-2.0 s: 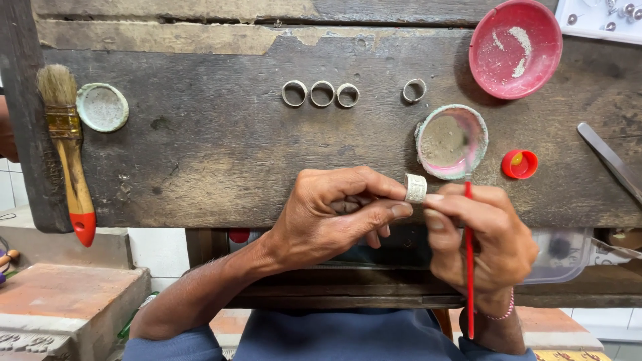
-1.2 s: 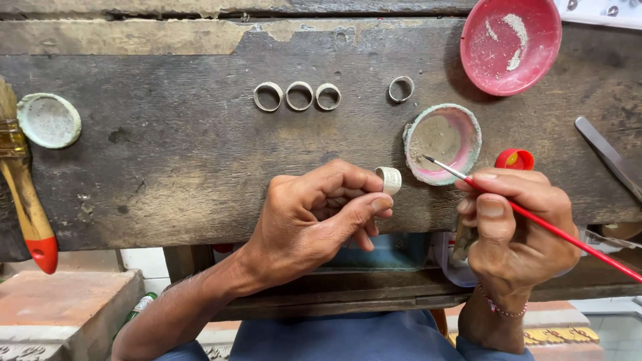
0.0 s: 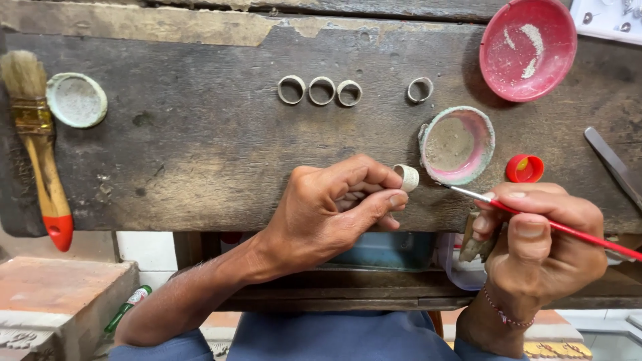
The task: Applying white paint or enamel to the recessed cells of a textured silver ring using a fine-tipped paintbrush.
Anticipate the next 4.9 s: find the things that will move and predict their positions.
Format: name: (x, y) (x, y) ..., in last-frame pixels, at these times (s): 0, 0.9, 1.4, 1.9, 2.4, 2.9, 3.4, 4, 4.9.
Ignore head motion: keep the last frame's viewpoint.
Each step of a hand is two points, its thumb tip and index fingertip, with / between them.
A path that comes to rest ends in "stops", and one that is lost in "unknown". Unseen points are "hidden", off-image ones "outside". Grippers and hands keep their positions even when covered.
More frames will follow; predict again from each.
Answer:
thin red paintbrush: (547, 223) (522, 248) (521, 247) (520, 247) (519, 247) (527, 245) (540, 227) (536, 225) (523, 250)
right hand: (532, 213)/(517, 205) (484, 224)/(481, 213) (487, 226)/(485, 214) (487, 227)/(484, 217) (484, 225)/(481, 215) (501, 221)/(501, 212) (495, 191)/(494, 187) (491, 190)/(490, 184) (484, 225)/(486, 215)

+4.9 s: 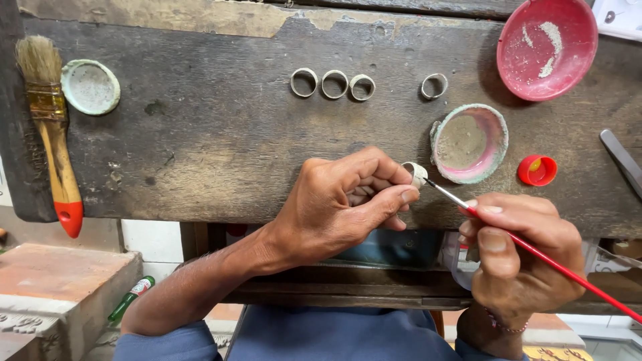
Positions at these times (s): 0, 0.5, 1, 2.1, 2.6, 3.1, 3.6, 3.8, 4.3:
thin red paintbrush: (534, 251) (530, 251) (529, 250) (530, 250) (542, 245) (552, 216) (549, 213) (550, 215) (550, 232)
right hand: (494, 224)/(496, 215) (487, 221)/(487, 214) (491, 223)/(491, 216) (492, 223)/(491, 216) (504, 218)/(505, 212) (510, 185)/(512, 179) (505, 179)/(506, 174) (508, 182)/(511, 177) (518, 212)/(519, 207)

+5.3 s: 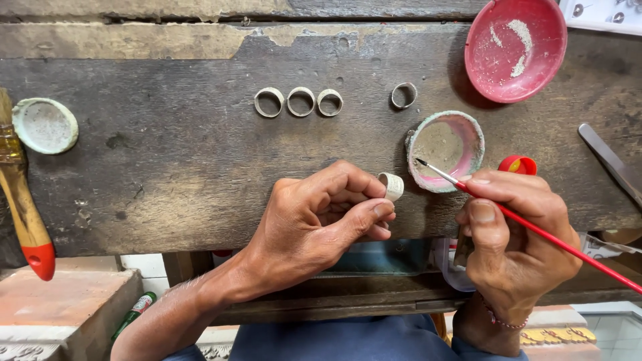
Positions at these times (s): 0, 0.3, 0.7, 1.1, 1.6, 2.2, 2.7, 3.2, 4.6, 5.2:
thin red paintbrush: (530, 226) (529, 226) (533, 224) (535, 240) (522, 259) (516, 256) (513, 257) (520, 249) (531, 210) (536, 206)
brown folded scrap of sandpaper: (461, 247) (463, 246) (466, 249) (464, 257) hidden hidden hidden hidden (465, 233) (468, 238)
right hand: (484, 194)/(483, 187) (484, 195)/(483, 188) (496, 203)/(494, 194) (501, 226)/(499, 214) (477, 233)/(475, 224) (475, 230)/(473, 223) (474, 233)/(472, 223) (484, 230)/(484, 218) (490, 183)/(494, 178) (514, 195)/(513, 192)

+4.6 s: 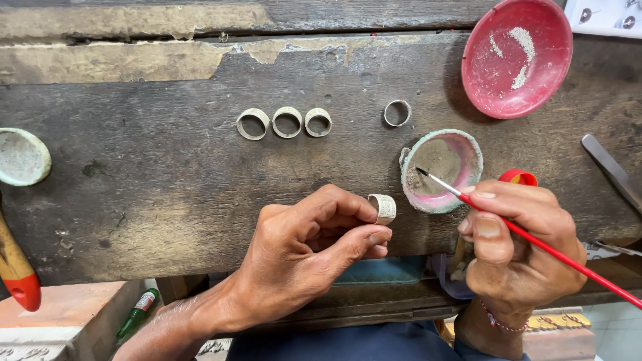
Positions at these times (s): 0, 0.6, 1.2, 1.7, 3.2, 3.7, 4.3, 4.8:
thin red paintbrush: (530, 237) (536, 234) (533, 249) (531, 240) (516, 273) stops
brown folded scrap of sandpaper: (461, 258) (464, 264) (461, 270) (462, 266) (455, 287) stops
left hand: (379, 241)/(373, 228) (382, 241)/(370, 231) (383, 243)/(370, 233) (383, 243)/(371, 234) (380, 245)/(367, 239) stops
right hand: (487, 205)/(491, 200) (513, 222)/(511, 215) (487, 221)/(490, 213) (493, 215)/(494, 203) (481, 255)/(481, 244) (474, 252)/(475, 244) (478, 254)/(476, 242) (481, 252)/(481, 242)

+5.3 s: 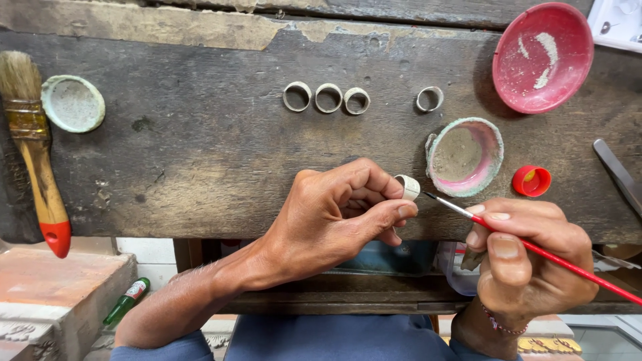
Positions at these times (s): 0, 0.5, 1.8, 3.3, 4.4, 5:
thin red paintbrush: (534, 248) (547, 219) (533, 251) (528, 252) (529, 254) (530, 260)
brown folded scrap of sandpaper: (471, 259) (478, 247) (470, 261) (468, 261) (468, 261) hidden
right hand: (503, 229)/(501, 223) (510, 193)/(509, 187) (496, 229)/(498, 222) (491, 229)/(492, 224) (494, 231)/(494, 226) (492, 234)/(488, 229)

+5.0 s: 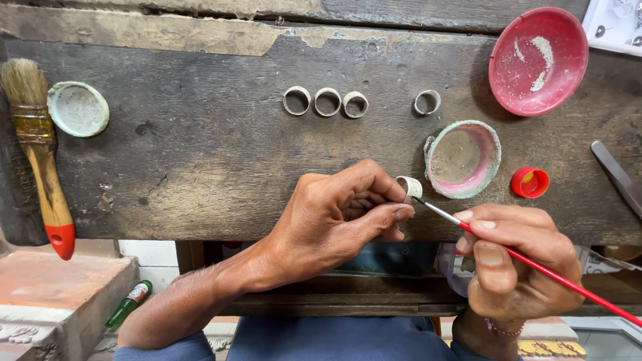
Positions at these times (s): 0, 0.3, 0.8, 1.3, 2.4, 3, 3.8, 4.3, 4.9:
thin red paintbrush: (528, 261) (527, 262) (530, 262) (529, 259) (535, 260) (533, 260) (540, 252) (545, 221) (543, 223)
brown folded scrap of sandpaper: hidden hidden hidden hidden hidden hidden (476, 258) (478, 247) (479, 245)
right hand: (490, 235)/(486, 230) (488, 236)/(482, 231) (495, 239)/(491, 232) (491, 235)/(490, 229) (498, 236)/(500, 230) (493, 233)/(491, 229) (511, 233)/(511, 227) (508, 194)/(505, 189) (509, 199)/(511, 192)

